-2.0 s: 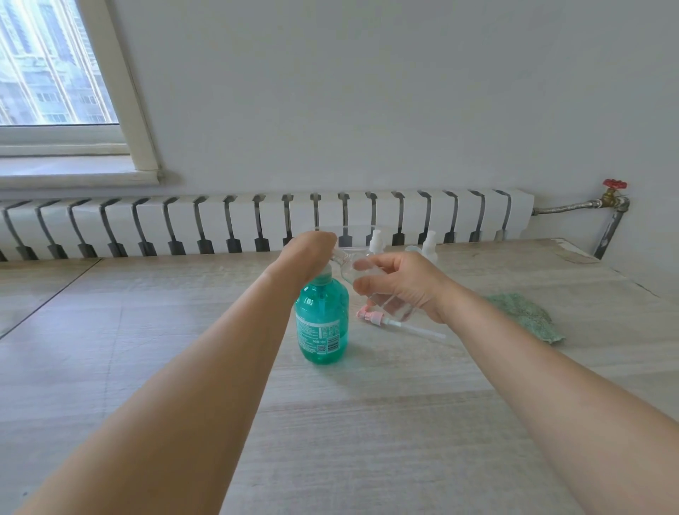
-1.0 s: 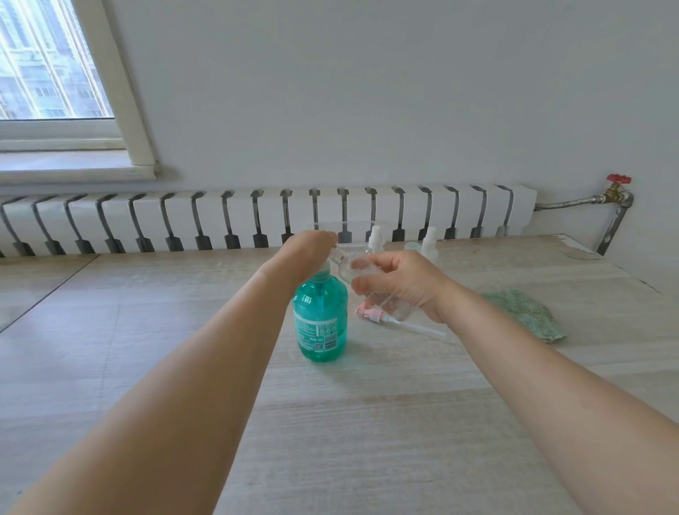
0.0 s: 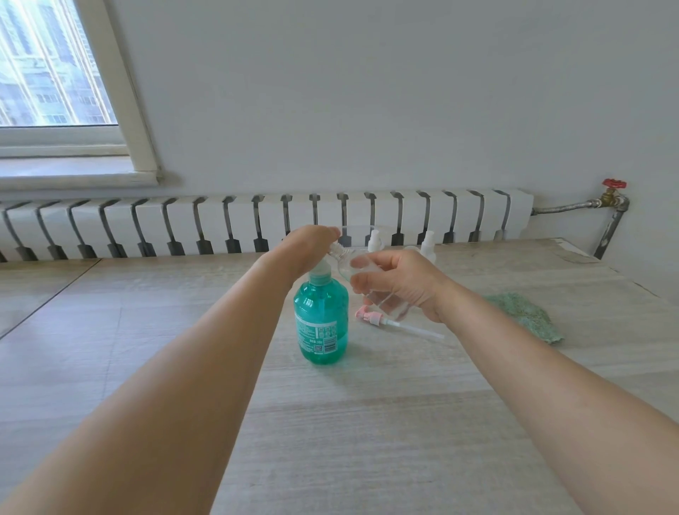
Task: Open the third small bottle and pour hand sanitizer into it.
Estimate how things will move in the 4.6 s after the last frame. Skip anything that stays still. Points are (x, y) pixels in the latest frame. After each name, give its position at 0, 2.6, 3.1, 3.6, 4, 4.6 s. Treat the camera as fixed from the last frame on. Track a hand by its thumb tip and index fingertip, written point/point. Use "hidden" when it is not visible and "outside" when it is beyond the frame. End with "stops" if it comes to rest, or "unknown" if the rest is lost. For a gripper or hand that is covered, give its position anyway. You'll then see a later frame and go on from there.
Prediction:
left hand: (336, 228)/(332, 243) (328, 237)/(323, 248) (326, 247)/(327, 252) (333, 229)/(330, 245) (328, 238)/(327, 249) (330, 238)/(326, 249)

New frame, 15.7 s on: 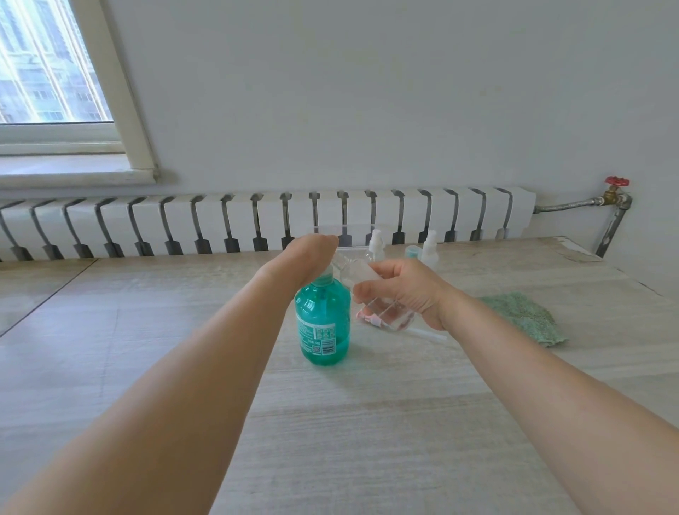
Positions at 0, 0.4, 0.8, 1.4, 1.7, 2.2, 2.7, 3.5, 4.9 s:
left hand: (332, 245)/(326, 251) (333, 236)/(324, 250) (337, 228)/(327, 238) (332, 244)/(331, 247) (338, 238)/(327, 249) (335, 230)/(327, 238) (330, 243)/(332, 248) (335, 232)/(329, 243) (336, 231)/(330, 242)

